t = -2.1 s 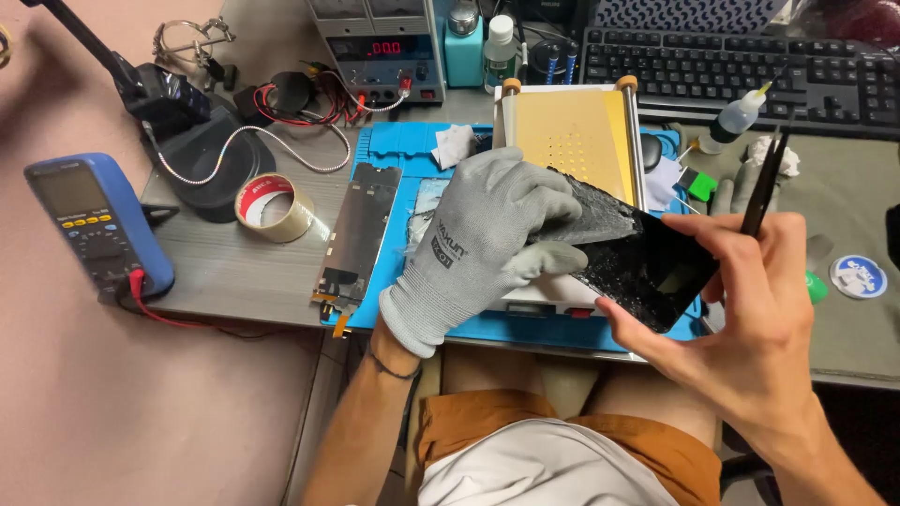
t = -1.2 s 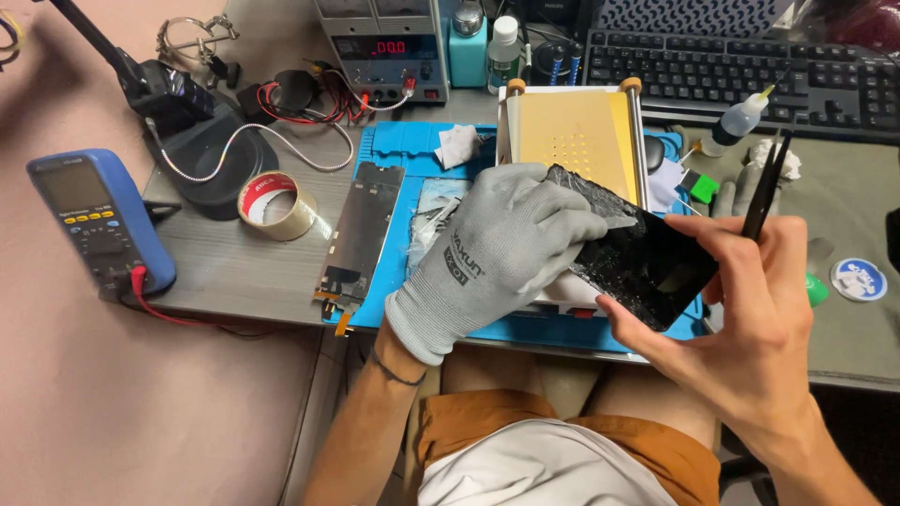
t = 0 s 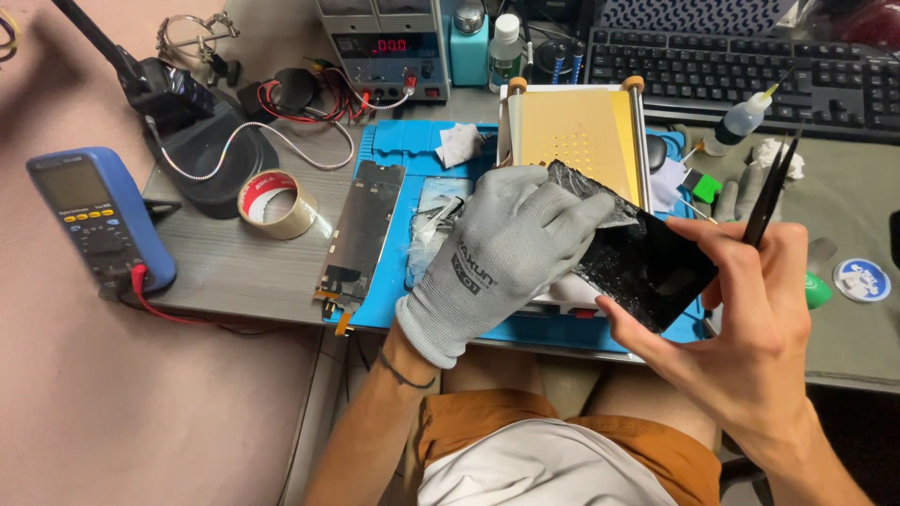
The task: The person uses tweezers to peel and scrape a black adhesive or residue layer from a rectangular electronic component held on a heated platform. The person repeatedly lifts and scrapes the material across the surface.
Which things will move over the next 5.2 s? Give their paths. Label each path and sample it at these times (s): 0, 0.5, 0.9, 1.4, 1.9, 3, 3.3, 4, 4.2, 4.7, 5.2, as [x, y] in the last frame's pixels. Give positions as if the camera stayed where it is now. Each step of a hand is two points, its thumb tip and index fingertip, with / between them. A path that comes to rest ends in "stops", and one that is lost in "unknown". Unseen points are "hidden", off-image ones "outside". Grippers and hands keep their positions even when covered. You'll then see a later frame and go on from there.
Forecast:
cracked black phone screen: [627, 249] [626, 250] [625, 251] [624, 251] [625, 251] [623, 249] [622, 249] [609, 251] stops
black tweezers: [771, 191] [767, 193] [767, 193] [766, 193] [766, 194] [762, 192] [760, 192] [742, 194] stops
thin clear glass shard: [613, 221] [612, 222] [610, 223] [609, 223] [609, 222] [607, 220] [607, 219] [592, 221] [592, 218] [594, 214] [590, 211]
left hand: [575, 204]/[608, 196] [560, 214]/[560, 233] [584, 210]/[581, 223] [587, 208]/[582, 225] [581, 206]/[571, 236] [627, 299]/[604, 207] [628, 287]/[600, 229] [605, 269]/[596, 231] [602, 269]/[595, 228] [606, 290]/[592, 220] [604, 290]/[590, 216]

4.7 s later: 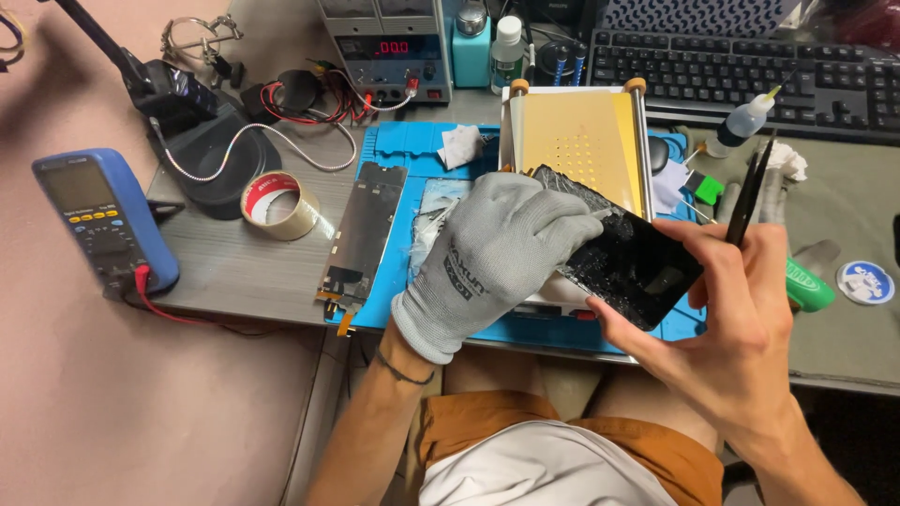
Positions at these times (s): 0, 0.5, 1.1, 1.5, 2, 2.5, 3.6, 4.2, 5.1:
cracked black phone screen: [612, 249] [609, 249] [605, 249] [601, 250] [597, 251] [596, 250] [598, 252] [608, 258] [622, 219]
black tweezers: [748, 194] [747, 192] [742, 190] [739, 190] [735, 193] [741, 191] [739, 193] [755, 200] [741, 162]
thin clear glass shard: [596, 215] [592, 212] [578, 196] [560, 177] [489, 131] [453, 205] [459, 209] hidden hidden
left hand: [608, 291]/[594, 221] [606, 291]/[592, 217] [570, 220]/[581, 207] [564, 205]/[571, 195] [495, 157]/[501, 154] [445, 191]/[438, 200] [411, 191]/[412, 208] [523, 222]/[542, 187] [542, 270]/[538, 161]
right hand: [603, 296]/[665, 225] [598, 296]/[666, 221] [596, 296]/[661, 221] [594, 296]/[658, 224] [593, 299]/[656, 224] [596, 298]/[659, 226] [596, 297]/[661, 228] [601, 309]/[669, 229] [658, 254]/[677, 182]

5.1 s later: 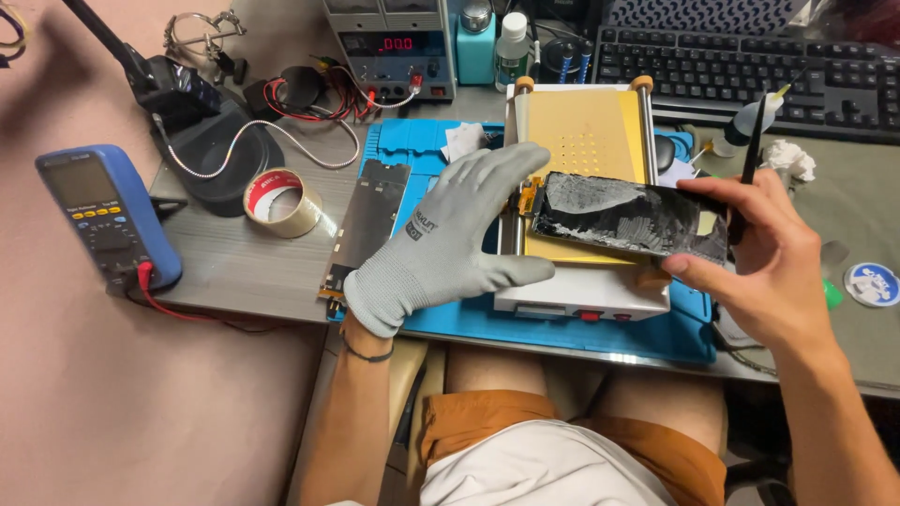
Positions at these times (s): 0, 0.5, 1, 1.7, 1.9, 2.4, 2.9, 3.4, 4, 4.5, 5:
cracked black phone screen: [629, 219] [613, 219] [606, 217] stops
black tweezers: [751, 162] [725, 158] [710, 169] [734, 171] [709, 219] [632, 235] [631, 234] stops
left hand: [547, 269]/[545, 160] [538, 196]/[533, 134] [543, 197]/[541, 135] [546, 210]/[554, 148] [536, 236]/[553, 162] [520, 191]/[547, 164] [527, 194]/[553, 169] [526, 205]/[561, 194] [533, 208]/[561, 194] stops
right hand: [665, 254]/[685, 181] [651, 259]/[669, 175] [657, 244]/[667, 172] [739, 219]/[728, 211] [719, 242]/[729, 203] [657, 246]/[654, 231] [655, 245]/[650, 233] [647, 252]/[642, 236] [641, 256]/[640, 240] [646, 245]/[641, 233] [647, 242]/[642, 230]

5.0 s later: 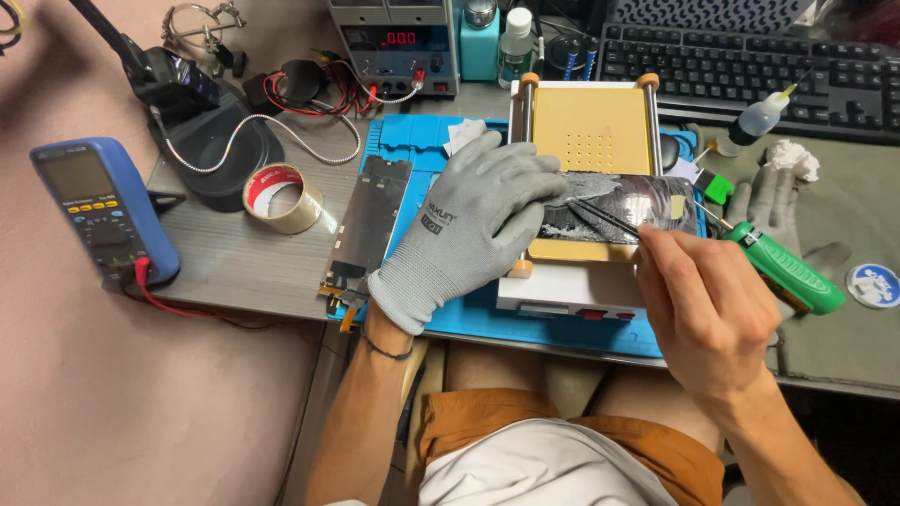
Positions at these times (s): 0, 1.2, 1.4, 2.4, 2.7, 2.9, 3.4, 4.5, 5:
black tweezers: [630, 229] [641, 231] [642, 234] [638, 230] [639, 228] [638, 228] [641, 228] [642, 223] [650, 228]
left hand: [538, 204]/[565, 193] [554, 170]/[536, 210] [560, 172]/[541, 205] [564, 169]/[545, 201] [555, 249]/[546, 193] [566, 177]/[551, 193] [536, 275]/[558, 185] [573, 174]/[549, 198] [572, 175]/[548, 192]
right hand: [651, 240]/[647, 229] [662, 241]/[657, 229] [660, 241]/[655, 233] [655, 240]/[654, 228] [655, 240]/[653, 227] [655, 236]/[654, 226] [657, 236]/[655, 224] [658, 236]/[655, 221] [666, 237]/[665, 231]

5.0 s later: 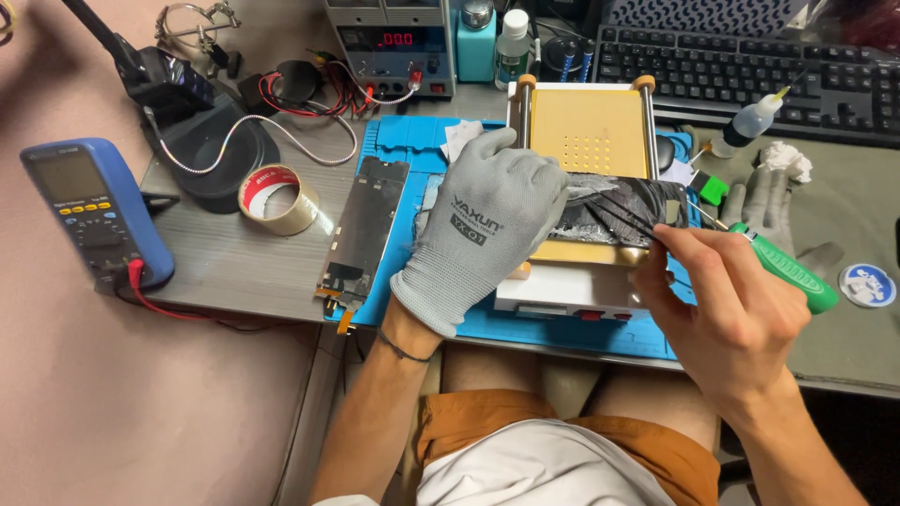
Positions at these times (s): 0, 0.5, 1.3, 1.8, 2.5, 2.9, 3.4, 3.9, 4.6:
black tweezers: [647, 229] [650, 223] [649, 219] [655, 203] [658, 210] [646, 240] [638, 276] [673, 291] [663, 293]
long translucent glass sliver: [589, 188] [590, 187] [588, 185] [589, 185] [575, 134] [513, 100] [465, 205] stops
left hand: [570, 176]/[546, 193] [571, 177]/[547, 194] [569, 174]/[551, 193] [562, 163]/[549, 178] [532, 153]/[528, 166] [489, 120]/[503, 137] [434, 186]/[434, 192] [425, 190]/[430, 197] [420, 178]/[431, 184]
right hand: [663, 238]/[662, 232] [673, 234]/[664, 229] [667, 222]/[663, 224] [677, 222]/[673, 208] [689, 230]/[685, 215] [688, 259]/[686, 250] [670, 295]/[669, 284] [719, 315]/[711, 304] [707, 317]/[703, 302]

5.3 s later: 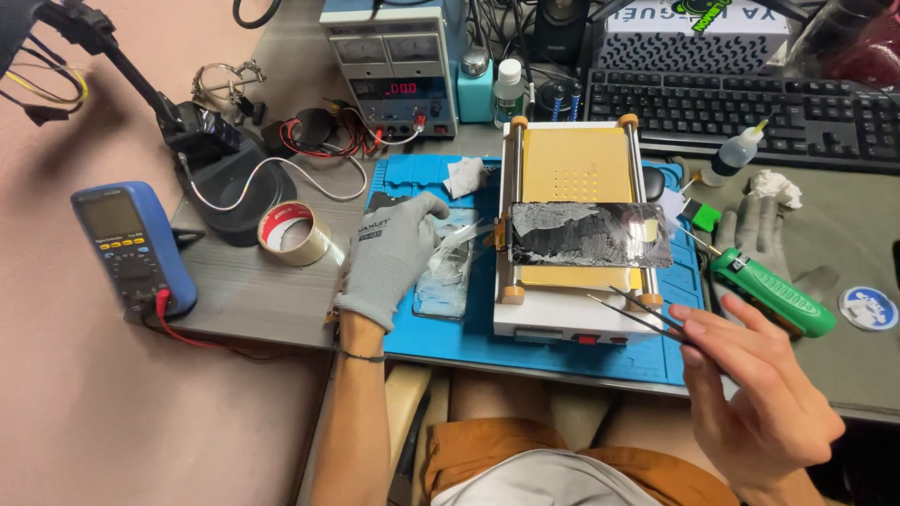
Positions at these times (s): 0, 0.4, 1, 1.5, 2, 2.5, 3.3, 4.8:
black tweezers: [651, 316] [649, 313] [676, 297] [629, 261] [596, 260] [575, 259] stops
left hand: [420, 220]/[443, 222] [428, 205]/[446, 221] [517, 249]/[529, 195] [516, 218]/[523, 193] [499, 218]/[524, 192] [508, 219]/[529, 197] [513, 221]/[529, 199] [521, 213]/[524, 220]
right hand: [698, 343]/[691, 328] [695, 341]/[694, 327] [698, 312]/[699, 290] [651, 273]/[651, 262] [624, 276]/[620, 265] [602, 274]/[597, 264] stops

